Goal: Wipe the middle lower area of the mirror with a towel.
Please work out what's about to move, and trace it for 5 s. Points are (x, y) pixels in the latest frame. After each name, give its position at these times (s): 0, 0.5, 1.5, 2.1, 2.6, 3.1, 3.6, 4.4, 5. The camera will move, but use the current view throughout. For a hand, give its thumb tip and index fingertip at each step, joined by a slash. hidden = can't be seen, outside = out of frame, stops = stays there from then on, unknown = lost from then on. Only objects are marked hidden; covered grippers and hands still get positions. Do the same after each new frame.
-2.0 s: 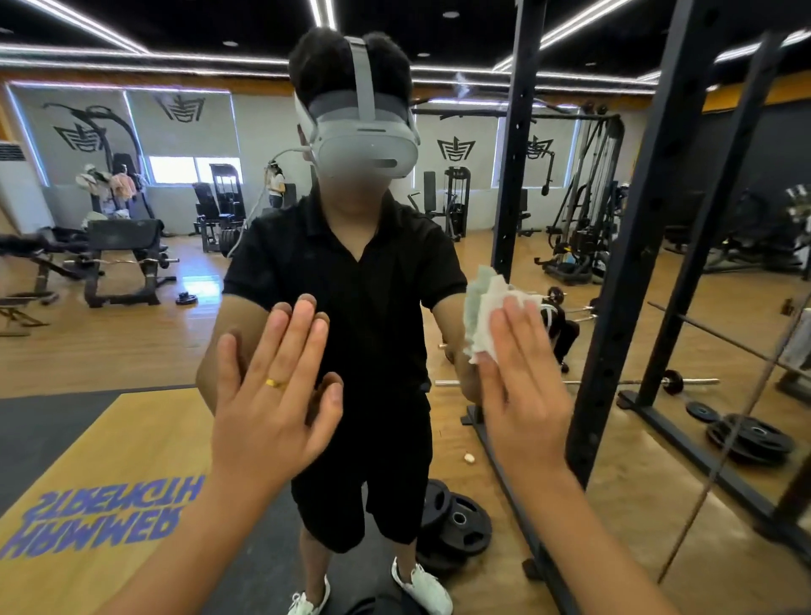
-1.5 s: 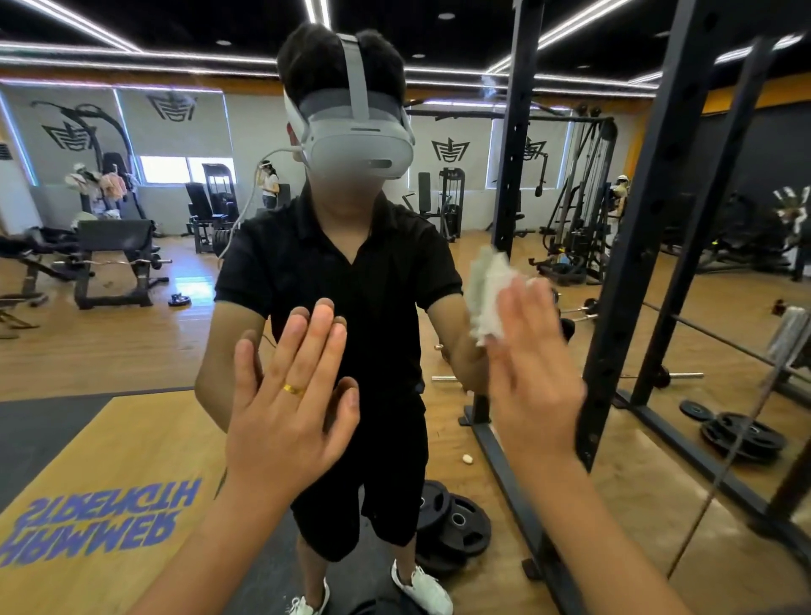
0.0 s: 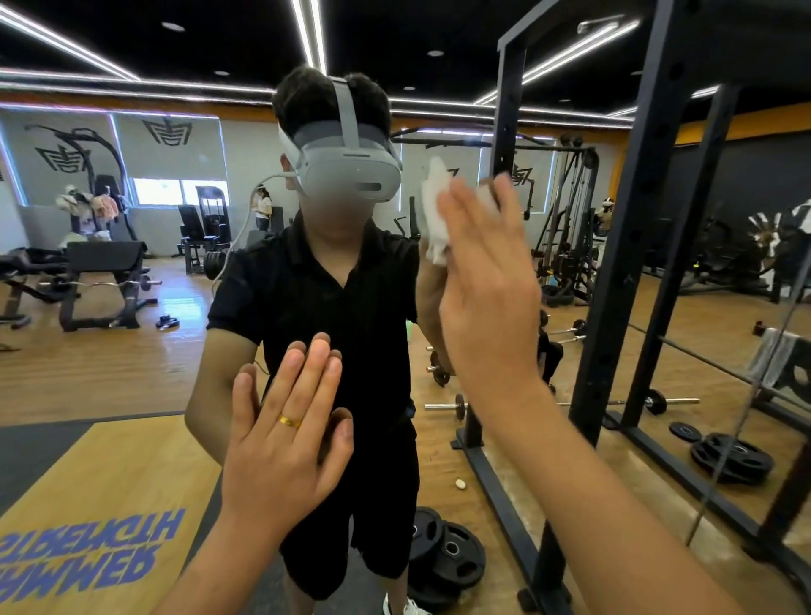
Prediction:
folded white towel: (454, 213) (463, 157) (445, 312) (321, 349) (324, 346) (312, 334) (315, 330) (303, 334) (323, 281)
left hand: (339, 409)/(326, 351) (338, 409)/(327, 351) (316, 423)/(306, 360) (170, 434)/(134, 374) (164, 435)/(137, 375) (168, 435)/(136, 377) (167, 436)/(134, 376) (171, 444)/(144, 382) (168, 439)/(142, 376)
right hand: (449, 242)/(456, 180) (462, 198)/(472, 137) (447, 343)/(455, 302) (321, 382)/(325, 334) (330, 377)/(323, 328) (307, 369)/(296, 327) (289, 373)/(297, 322) (297, 354)/(303, 310) (308, 307)/(318, 261)

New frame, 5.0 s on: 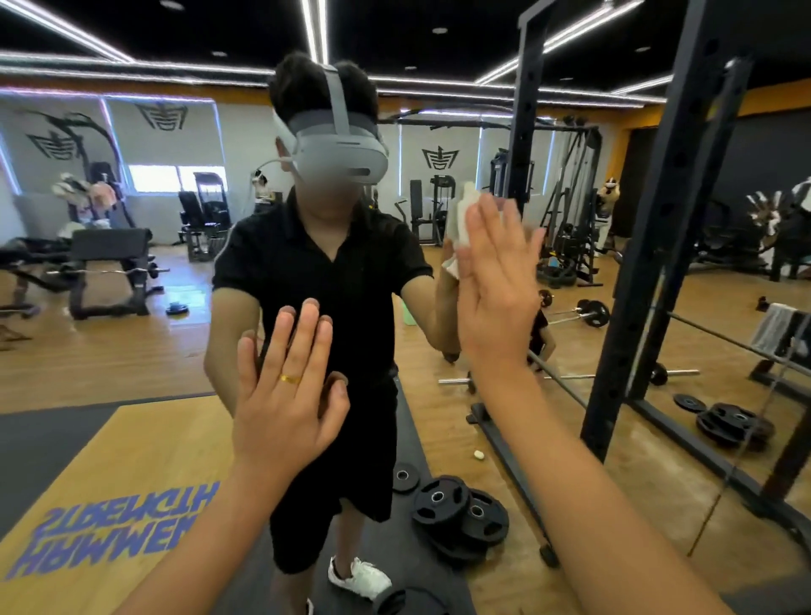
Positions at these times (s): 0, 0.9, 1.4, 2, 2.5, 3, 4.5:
folded white towel: (475, 231) (463, 208) (449, 211) (388, 260) (269, 290) (222, 307) (152, 339)
left hand: (330, 370)/(316, 315) (332, 369)/(318, 316) (332, 369)/(318, 316) (161, 387)/(153, 327) (70, 383)/(55, 326) (65, 382)/(56, 324) (63, 382)/(47, 326)
right hand: (461, 253)/(470, 214) (453, 237)/(461, 194) (433, 239)/(440, 196) (382, 279)/(389, 244) (264, 322)/(264, 283) (227, 342)/(203, 304) (159, 368)/(140, 334)

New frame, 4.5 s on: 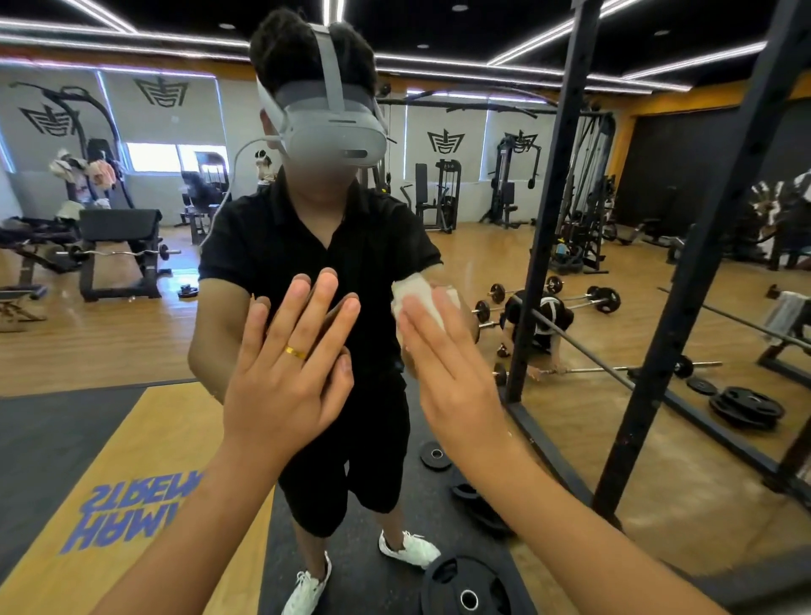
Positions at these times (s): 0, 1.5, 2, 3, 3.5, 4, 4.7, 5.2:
folded white towel: (423, 306) (499, 254) (501, 251) (477, 233) (461, 221) (327, 260) (328, 263) (192, 237)
left hand: (334, 346)/(341, 292) (321, 351)/(325, 292) (208, 339)/(171, 273) (206, 339)/(172, 274) (206, 341)/(172, 274) (175, 353)/(143, 278) (59, 410)/(3, 345) (60, 409)/(9, 347)
right hand: (427, 333)/(414, 301) (493, 268)/(498, 241) (488, 268)/(501, 235) (460, 254)/(473, 216) (444, 246)/(457, 206) (321, 292)/(322, 258) (310, 298)/(319, 258) (205, 265)/(184, 218)

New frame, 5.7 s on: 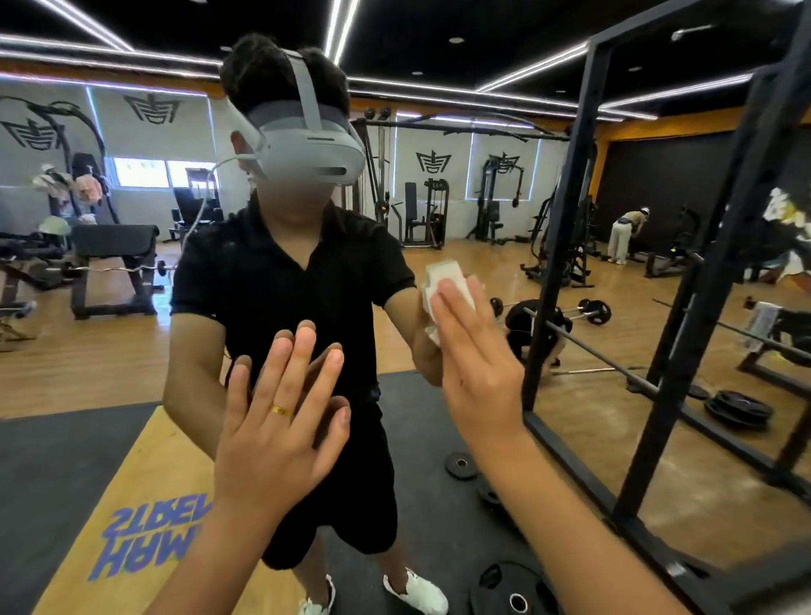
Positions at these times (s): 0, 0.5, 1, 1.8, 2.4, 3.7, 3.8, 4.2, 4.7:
folded white towel: (447, 297) (409, 309) (474, 274) (486, 251) (446, 270) (361, 227) (335, 204) (322, 175) (332, 202)
left hand: (335, 399)/(327, 344) (336, 400)/(326, 346) (335, 397)/(327, 344) (334, 394)/(326, 339) (333, 392)/(326, 336) (116, 385)/(66, 318) stops
right hand: (447, 314)/(441, 284) (422, 326)/(405, 293) (468, 299)/(462, 266) (468, 277)/(484, 230) (445, 301)/(441, 263) (343, 251)/(353, 215) (305, 240)/(313, 191) (320, 224)/(305, 158) (325, 232)/(320, 182)

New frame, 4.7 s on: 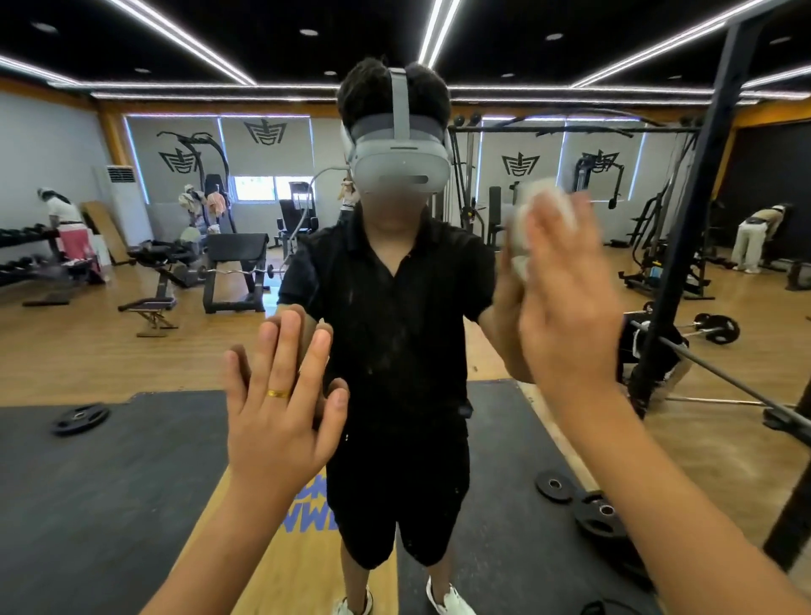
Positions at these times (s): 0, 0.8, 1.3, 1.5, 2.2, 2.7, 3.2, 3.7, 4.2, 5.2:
folded white towel: (542, 226) (367, 340) (390, 346) (386, 343) (376, 355) (377, 355) (375, 354) (380, 354) (292, 241) (244, 237)
left hand: (334, 379)/(315, 324) (335, 377)/(313, 323) (333, 376)/(314, 320) (316, 384)/(309, 329) (195, 387)/(188, 333) (194, 388)/(186, 334) (194, 389)/(189, 336) (198, 390)/(188, 339) (195, 387)/(191, 338) (97, 395)/(74, 338)
right hand: (531, 254)/(533, 208) (374, 370)/(356, 337) (389, 385)/(378, 346) (385, 370)/(376, 332) (359, 387)/(372, 346) (359, 390)/(367, 353) (360, 389)/(364, 358) (359, 384)/(368, 352) (278, 284)/(282, 242) (242, 288)/(229, 235)

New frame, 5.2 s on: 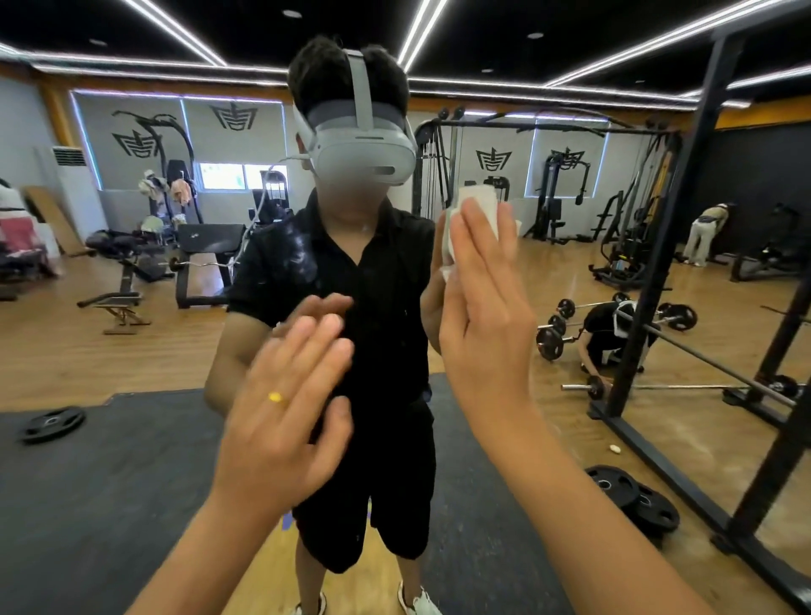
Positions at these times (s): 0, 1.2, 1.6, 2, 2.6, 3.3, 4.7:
folded white towel: (474, 228) (337, 291) (321, 311) (307, 279) (297, 306) (317, 316) (298, 352)
left hand: (328, 383)/(322, 327) (258, 372)/(226, 313) (217, 383)/(192, 318) (111, 372)/(76, 305) (114, 370)/(76, 307) (112, 373)/(78, 309) (110, 376)/(80, 314)
right hand: (458, 277)/(463, 225) (343, 324)/(327, 282) (323, 347)/(307, 308) (292, 335)/(293, 282) (286, 329)/(301, 288) (299, 352)/(300, 305) (290, 382)/(287, 338)

